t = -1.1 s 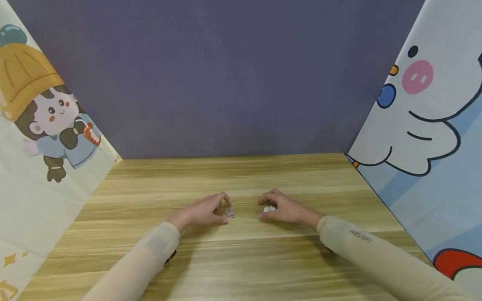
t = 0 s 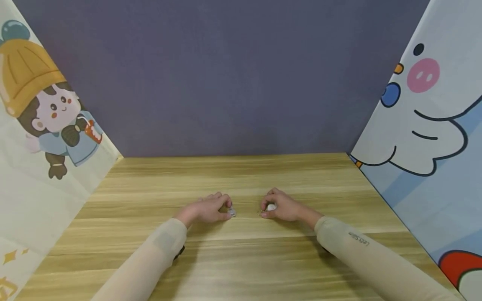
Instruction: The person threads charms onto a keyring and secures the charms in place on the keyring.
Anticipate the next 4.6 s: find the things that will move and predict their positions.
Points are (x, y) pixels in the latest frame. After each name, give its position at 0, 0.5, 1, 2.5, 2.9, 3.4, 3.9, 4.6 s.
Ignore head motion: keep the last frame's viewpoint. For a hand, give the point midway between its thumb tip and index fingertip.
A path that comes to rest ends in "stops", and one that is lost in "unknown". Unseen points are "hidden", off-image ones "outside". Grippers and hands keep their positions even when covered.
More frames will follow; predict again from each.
small silver key on a keyring: (232, 212) (232, 211) (233, 210) hidden (236, 217) (238, 199) (237, 195) (237, 191)
white charm with chain and clasp: (270, 207) (270, 207) (270, 207) (271, 208) (271, 203) (271, 206) (263, 196) (265, 193)
left hand: (232, 214) (231, 215) (231, 215) (243, 221) (243, 214) (241, 198) (236, 193) (239, 191)
right hand: (264, 215) (265, 216) (266, 217) (265, 215) (266, 211) (268, 193) (265, 184) (265, 181)

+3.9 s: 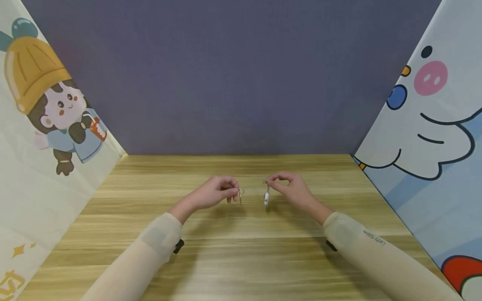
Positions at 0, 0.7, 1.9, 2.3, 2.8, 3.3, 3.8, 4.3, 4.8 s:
small silver key on a keyring: (240, 196) (240, 191) (243, 190) (244, 191) (247, 196) (247, 199) (251, 198) (249, 202) (250, 194)
white charm with chain and clasp: (267, 196) (268, 194) (268, 189) (266, 191) (259, 195) (258, 201) (258, 205) (259, 206) (258, 202)
left hand: (239, 194) (242, 191) (244, 190) (244, 190) (246, 195) (247, 198) (250, 198) (249, 195) (250, 190)
right hand: (268, 184) (268, 181) (270, 181) (268, 178) (262, 182) (258, 190) (255, 196) (252, 196) (255, 189)

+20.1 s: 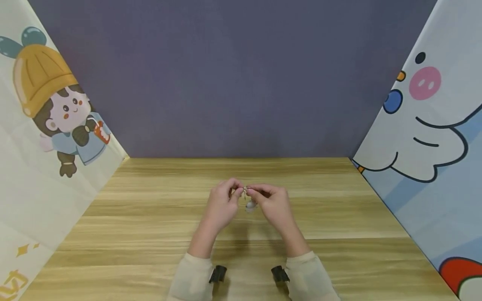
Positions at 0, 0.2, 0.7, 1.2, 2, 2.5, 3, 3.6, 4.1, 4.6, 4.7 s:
small silver key on a keyring: (245, 194) (244, 192) (243, 192) (245, 190) (245, 195) (243, 196) (244, 196) (245, 194) (238, 199) stops
white charm with chain and clasp: (251, 205) (252, 203) (250, 202) (252, 201) (251, 206) (249, 206) (252, 204) (258, 201) (260, 204) (267, 205) (268, 203)
left hand: (245, 192) (245, 190) (244, 190) (245, 189) (245, 195) (244, 196) (245, 196) (247, 195) (241, 201) (241, 208) (241, 210)
right hand: (249, 190) (249, 189) (249, 187) (249, 188) (247, 191) (248, 193) (252, 190) (250, 184) (251, 209) (264, 214) (264, 211)

